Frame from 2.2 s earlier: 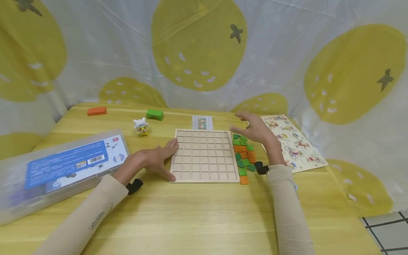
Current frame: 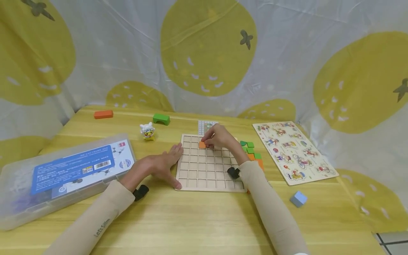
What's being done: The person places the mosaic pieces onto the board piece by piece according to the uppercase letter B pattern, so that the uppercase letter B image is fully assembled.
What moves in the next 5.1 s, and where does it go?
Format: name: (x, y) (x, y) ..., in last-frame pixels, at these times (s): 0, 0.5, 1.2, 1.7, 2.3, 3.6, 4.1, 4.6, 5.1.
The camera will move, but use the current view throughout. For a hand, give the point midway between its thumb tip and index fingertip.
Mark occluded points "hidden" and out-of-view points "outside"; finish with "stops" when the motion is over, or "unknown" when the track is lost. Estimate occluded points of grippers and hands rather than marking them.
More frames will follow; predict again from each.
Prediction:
light green square tile: (251, 150) (251, 150) (251, 150) (250, 150) (251, 145) (210, 146) stops
dark green cut-corner tile: (244, 143) (244, 143) (244, 143) (244, 143) (244, 143) (244, 143) (244, 143) (243, 144) (231, 141)
right hand: (200, 143) (214, 138) (249, 151) (247, 151) (244, 145) (210, 141) (241, 139) (238, 146) (227, 144)

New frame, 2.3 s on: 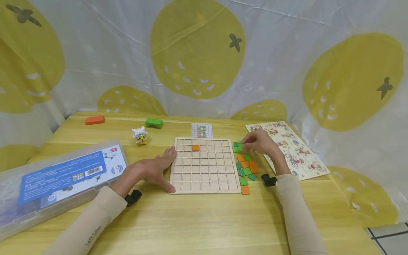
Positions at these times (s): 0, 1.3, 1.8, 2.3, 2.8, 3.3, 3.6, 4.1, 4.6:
light green square tile: (244, 146) (203, 148) stops
dark green cut-corner tile: (237, 145) (237, 145) (237, 145) (235, 145) (224, 143) (213, 150) stops
right hand: (237, 146) (203, 143) (233, 140) (231, 147) (220, 145) (210, 151) stops

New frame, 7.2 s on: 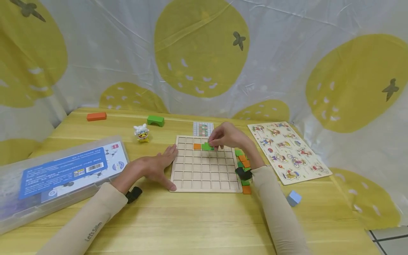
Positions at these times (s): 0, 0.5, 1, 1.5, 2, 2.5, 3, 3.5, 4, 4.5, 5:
light green square tile: (208, 146) (197, 152) stops
orange square tile: (253, 162) (253, 162) (253, 162) (253, 162) (255, 163) (253, 157) (215, 150) (213, 153) stops
right hand: (206, 145) (195, 150) (203, 145) (245, 152) (251, 163) (248, 157) (212, 147) (211, 149) (225, 146) (250, 163) (251, 170)

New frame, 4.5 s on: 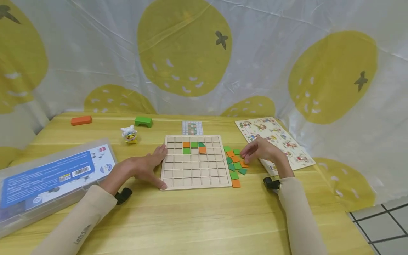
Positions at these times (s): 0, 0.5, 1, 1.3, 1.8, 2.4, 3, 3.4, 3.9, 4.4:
orange square tile: (245, 164) (244, 164) (237, 152) (205, 149) (187, 156) stops
right hand: (239, 158) (240, 165) (230, 152) (198, 148) (184, 152) (185, 153) (183, 159) (209, 153) (235, 152) (234, 153)

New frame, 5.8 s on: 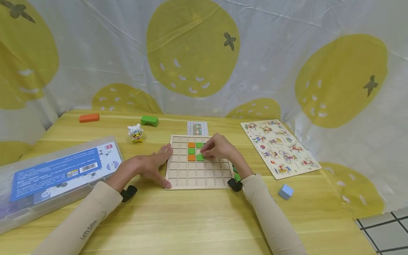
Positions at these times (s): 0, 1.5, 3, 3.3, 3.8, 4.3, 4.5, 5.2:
light green square tile: (242, 167) (242, 167) (211, 155) (210, 155) (202, 160) (192, 164) stops
right hand: (198, 154) (239, 160) (208, 152) (208, 152) (202, 157) (191, 161) (191, 162) (228, 145)

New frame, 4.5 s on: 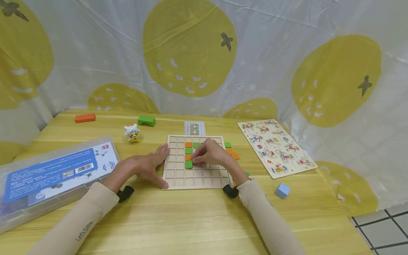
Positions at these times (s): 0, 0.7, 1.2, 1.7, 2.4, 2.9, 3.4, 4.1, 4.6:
dark green cut-corner tile: (231, 162) (231, 162) (231, 162) (231, 162) (208, 157) stops
right hand: (188, 162) (225, 145) (227, 158) (227, 163) (201, 156) (203, 162) (200, 163) (200, 154) (203, 156)

